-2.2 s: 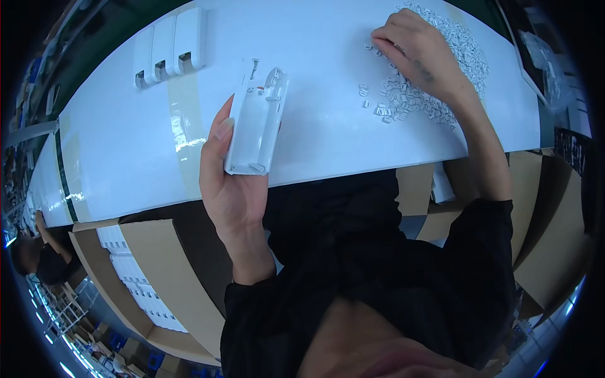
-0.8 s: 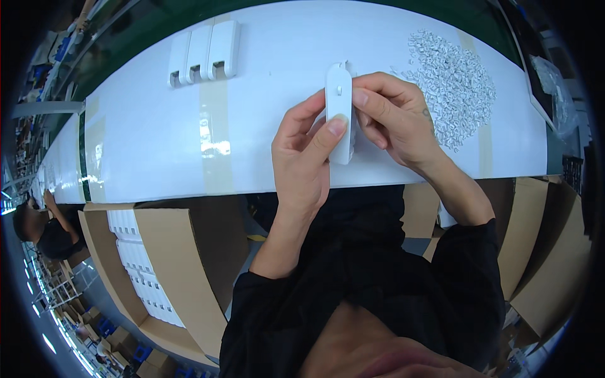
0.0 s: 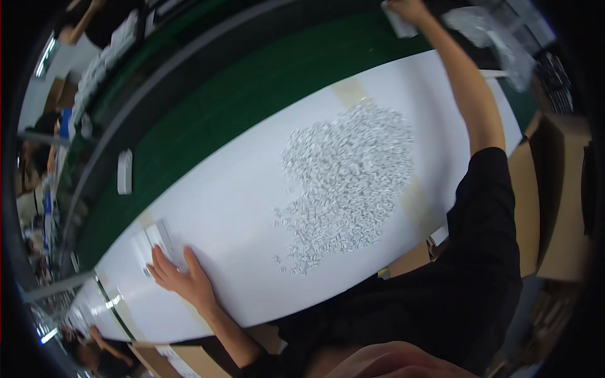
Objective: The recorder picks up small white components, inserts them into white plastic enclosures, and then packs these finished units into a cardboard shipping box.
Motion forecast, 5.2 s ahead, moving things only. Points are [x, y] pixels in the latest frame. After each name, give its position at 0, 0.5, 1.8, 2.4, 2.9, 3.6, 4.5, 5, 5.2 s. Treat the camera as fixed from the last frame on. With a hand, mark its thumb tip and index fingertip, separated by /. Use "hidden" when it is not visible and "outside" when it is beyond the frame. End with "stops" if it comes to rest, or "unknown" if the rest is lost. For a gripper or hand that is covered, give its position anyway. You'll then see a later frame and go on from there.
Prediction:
white plastic enclosure: [400, 19] hidden [269, 113] stops
white plastic enclosure: [159, 239] [168, 242] [179, 248] [181, 274] [199, 303] [210, 318] [206, 300] [206, 319] [206, 320]
left hand: [185, 251]/[157, 245] [181, 243]/[162, 242] [192, 249]/[174, 244] [199, 272]/[174, 259] [204, 293]/[199, 264] [225, 298]/[211, 266] [202, 303]/[201, 273] [213, 309]/[210, 278] [211, 308]/[213, 278]
right hand: [385, 3]/[390, 6] [347, 108]/[339, 97] [276, 147]/[275, 142] [274, 137]/[281, 131] [236, 279]/[238, 275] [249, 311]/[247, 311] [238, 187]/[234, 181] [244, 160]/[253, 152] [241, 166]/[249, 159]

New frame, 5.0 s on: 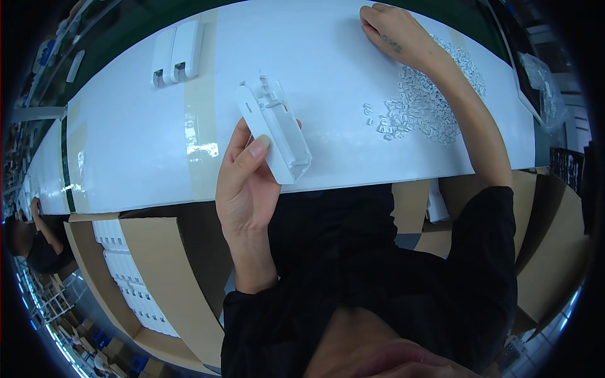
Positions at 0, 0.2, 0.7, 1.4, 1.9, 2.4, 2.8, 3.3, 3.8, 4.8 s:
white plastic enclosure: [274, 130] [278, 129] [275, 133] [287, 137] [326, 122] [488, 24] [499, 38] [494, 30] [494, 30] hidden
white plastic enclosure: [187, 50] [187, 50] [187, 50] [187, 50] [187, 50] [192, 54] [196, 56] [252, 84] [263, 123] [296, 94]
left hand: [262, 140]/[267, 107] [261, 138]/[273, 107] [265, 137]/[275, 109] [315, 139]/[303, 100] [326, 136]/[318, 97] [236, 36]/[194, 15] [207, 60]/[178, 47] [261, 98]/[236, 66] [278, 131]/[247, 105] [297, 94]/[295, 73]
right hand: [366, 24]/[374, 26] [363, 26]/[369, 27] [370, 28]/[370, 30] [320, 96]/[314, 102] [343, 95]/[335, 103] [464, 13]/[456, 13] [495, 27]/[497, 32] [422, 52]/[424, 51] [409, 58]/[413, 55] [393, 77]/[393, 82]

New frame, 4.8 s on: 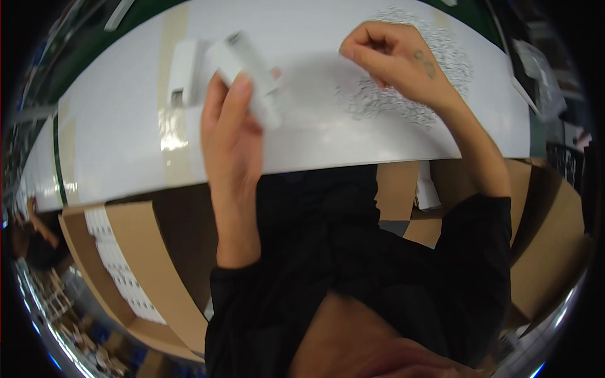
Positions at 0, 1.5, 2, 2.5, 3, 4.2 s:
white plastic enclosure: [246, 80] [288, 110] [249, 137] [230, 113] [285, 86] [335, 49]
left hand: [247, 81]/[250, 60] [243, 121]/[258, 87] [196, 155]/[218, 126] [214, 139]/[217, 109] [295, 106]/[284, 71] [327, 73]/[309, 49]
right hand: [353, 56]/[355, 62] [325, 141]/[312, 133] [344, 91]/[345, 90] [352, 81]/[359, 79] [302, 67]/[297, 76] [332, 34]/[326, 37]

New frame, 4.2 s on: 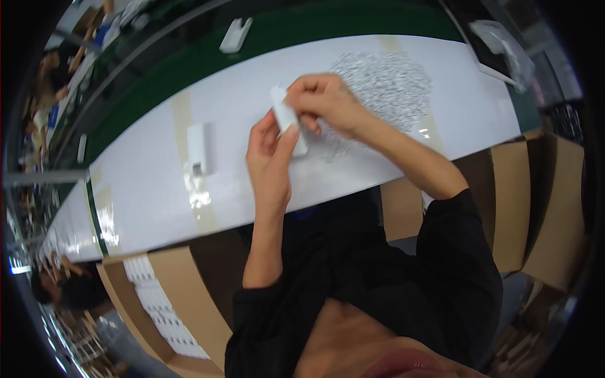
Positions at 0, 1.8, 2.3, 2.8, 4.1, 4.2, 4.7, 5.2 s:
white plastic enclosure: [288, 121] [429, 18] hidden hidden hidden hidden hidden hidden
white plastic enclosure: [198, 149] [187, 160] [209, 170] [221, 190] [261, 161] [265, 161] [269, 163] [254, 189]
left hand: [295, 134]/[282, 116] [200, 162]/[172, 162] [191, 174]/[215, 151] [202, 197]/[219, 173] [256, 165]/[260, 145] [260, 167]/[263, 145] [275, 176]/[269, 150] [229, 201]/[236, 185]
right hand: [290, 104]/[287, 108] [426, 10]/[436, 14] [330, 132]/[319, 126] [312, 138]/[308, 138] [282, 179]/[282, 180] [284, 182]/[283, 181] [296, 197]/[291, 195] [318, 155]/[310, 149]

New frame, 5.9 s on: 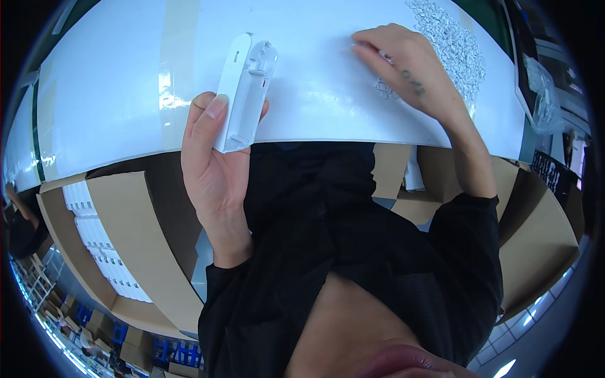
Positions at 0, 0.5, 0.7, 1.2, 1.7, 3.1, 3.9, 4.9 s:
white plastic enclosure: [244, 93] [238, 82] [285, 70] [310, 62] [509, 80] [520, 26] [16, 217] [16, 217]
small white plastic component: hidden [353, 45] [324, 38] hidden hidden hidden hidden hidden
bunch of white plastic enclosures: hidden hidden hidden hidden hidden hidden [79, 205] [80, 192]
left hand: [210, 105]/[222, 92] [199, 92]/[221, 66] [263, 75]/[261, 51] [304, 79]/[293, 49] [288, 53]/[286, 40] [229, 72]/[211, 64] [93, 226]/[82, 222] [89, 195]/[79, 189]
right hand: [369, 49]/[372, 50] [360, 44]/[362, 41] [336, 43]/[330, 50] [329, 42]/[322, 48] [499, 65]/[493, 66] [482, 3]/[479, 1] [199, 30]/[142, 53] [127, 187]/[111, 194]

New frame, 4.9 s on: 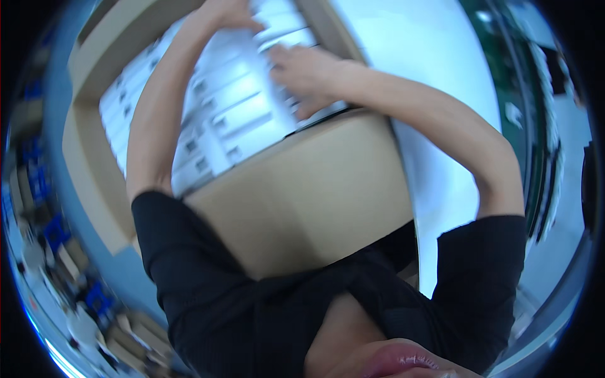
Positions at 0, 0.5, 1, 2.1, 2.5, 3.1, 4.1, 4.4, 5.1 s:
bunch of white plastic enclosures: [276, 19] outside [460, 43] [447, 21] [447, 21] [447, 21] [447, 21] [447, 21] hidden
bunch of white plastic enclosures: [304, 80] [344, 68] [473, 112] [480, 103] stops
bunch of white plastic enclosures: hidden [210, 44] [210, 44] [210, 44] [207, 48] [209, 39] outside [498, 165] [484, 160]
bunch of white plastic enclosures: [241, 118] [241, 118] [241, 118] [245, 121] [243, 110] [250, 103] [395, 155] [494, 243] [486, 230]
left hand: [255, 26]/[255, 5] outside [447, 53]/[449, 19] [197, 75]/[197, 55] [197, 77]/[191, 44] [203, 83]/[204, 40] outside [492, 173]/[503, 147] [301, 12]/[282, 16]
right hand: [305, 108]/[287, 79] [373, 93]/[375, 45] [470, 145]/[467, 116] [248, 139]/[225, 112] [241, 141]/[219, 114] [240, 140]/[231, 108] [402, 188]/[419, 154] [469, 267]/[486, 249] [474, 260]/[484, 241]

